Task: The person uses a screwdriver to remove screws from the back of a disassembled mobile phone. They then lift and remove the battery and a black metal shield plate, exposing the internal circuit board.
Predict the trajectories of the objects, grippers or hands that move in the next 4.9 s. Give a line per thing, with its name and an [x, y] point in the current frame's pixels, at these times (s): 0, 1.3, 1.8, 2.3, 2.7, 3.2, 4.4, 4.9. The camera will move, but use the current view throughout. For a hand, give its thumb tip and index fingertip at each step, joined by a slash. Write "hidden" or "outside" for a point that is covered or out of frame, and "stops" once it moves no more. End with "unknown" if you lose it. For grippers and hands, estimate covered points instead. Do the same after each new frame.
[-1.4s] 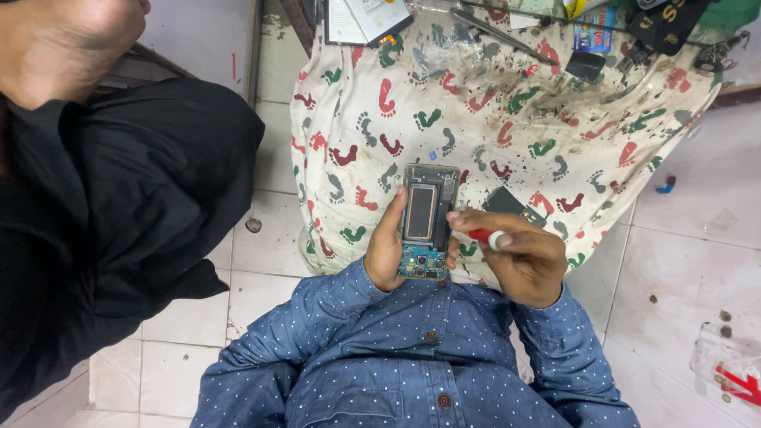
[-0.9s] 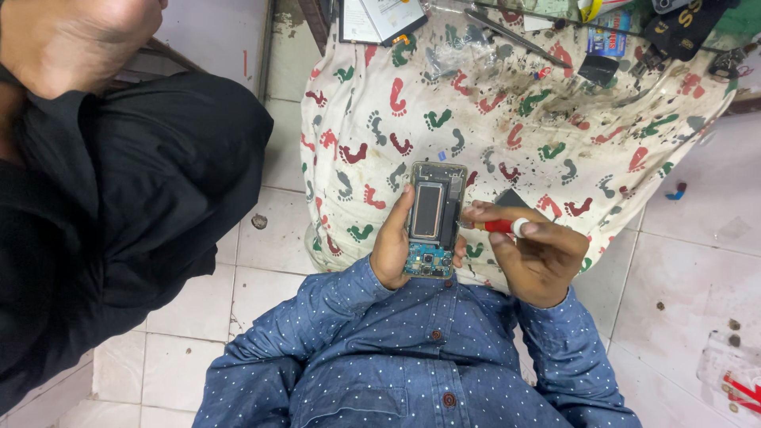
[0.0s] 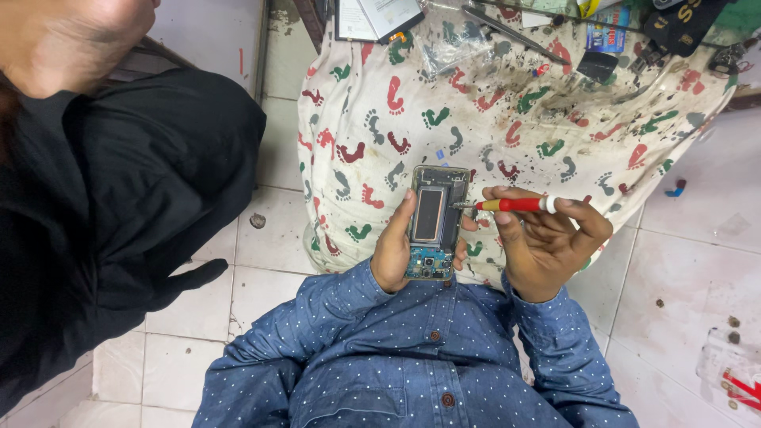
disassembled mobile phone: [435, 224] [437, 225] [441, 229] [445, 230] stops
red screwdriver with white cap: [507, 204] [484, 215] [484, 211] [486, 219] [483, 230] [486, 223] [512, 215] [532, 222]
left hand: [405, 190]/[462, 200] [404, 190]/[465, 215] [411, 192]/[468, 221] [446, 212]/[466, 208] [453, 217]/[468, 208] [450, 209]/[466, 207] [457, 226]/[469, 206] [457, 222]/[469, 204]
right hand: [497, 196]/[562, 183] [472, 233]/[509, 229] [474, 231]/[505, 217] [475, 239]/[508, 224] [479, 238]/[499, 230] [477, 229]/[501, 220] [482, 224]/[546, 212] [520, 222]/[585, 223]

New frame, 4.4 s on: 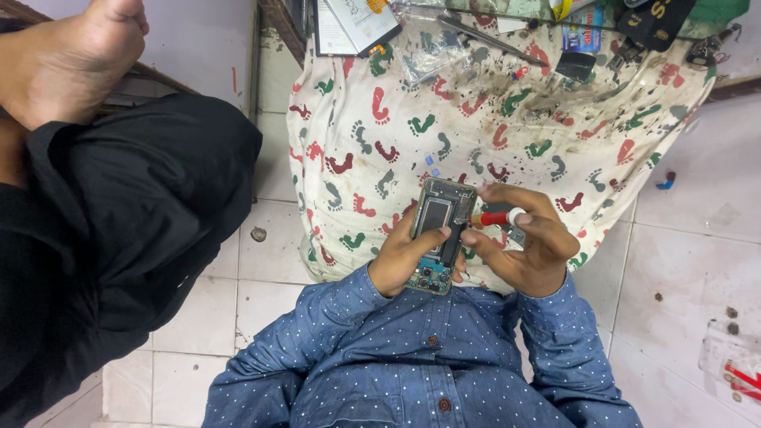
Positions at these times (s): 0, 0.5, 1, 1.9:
disassembled mobile phone: [439, 235] [438, 232] [434, 225] [422, 219]
red screwdriver with white cap: [491, 219] [512, 224] [508, 227] [479, 226]
left hand: [446, 231]/[457, 211] [446, 227]/[457, 209] [443, 220]/[458, 207] [443, 224]/[436, 199]
right hand: [464, 228]/[521, 214] [502, 225]/[561, 223] [499, 248]/[493, 233] [450, 235]/[464, 223]

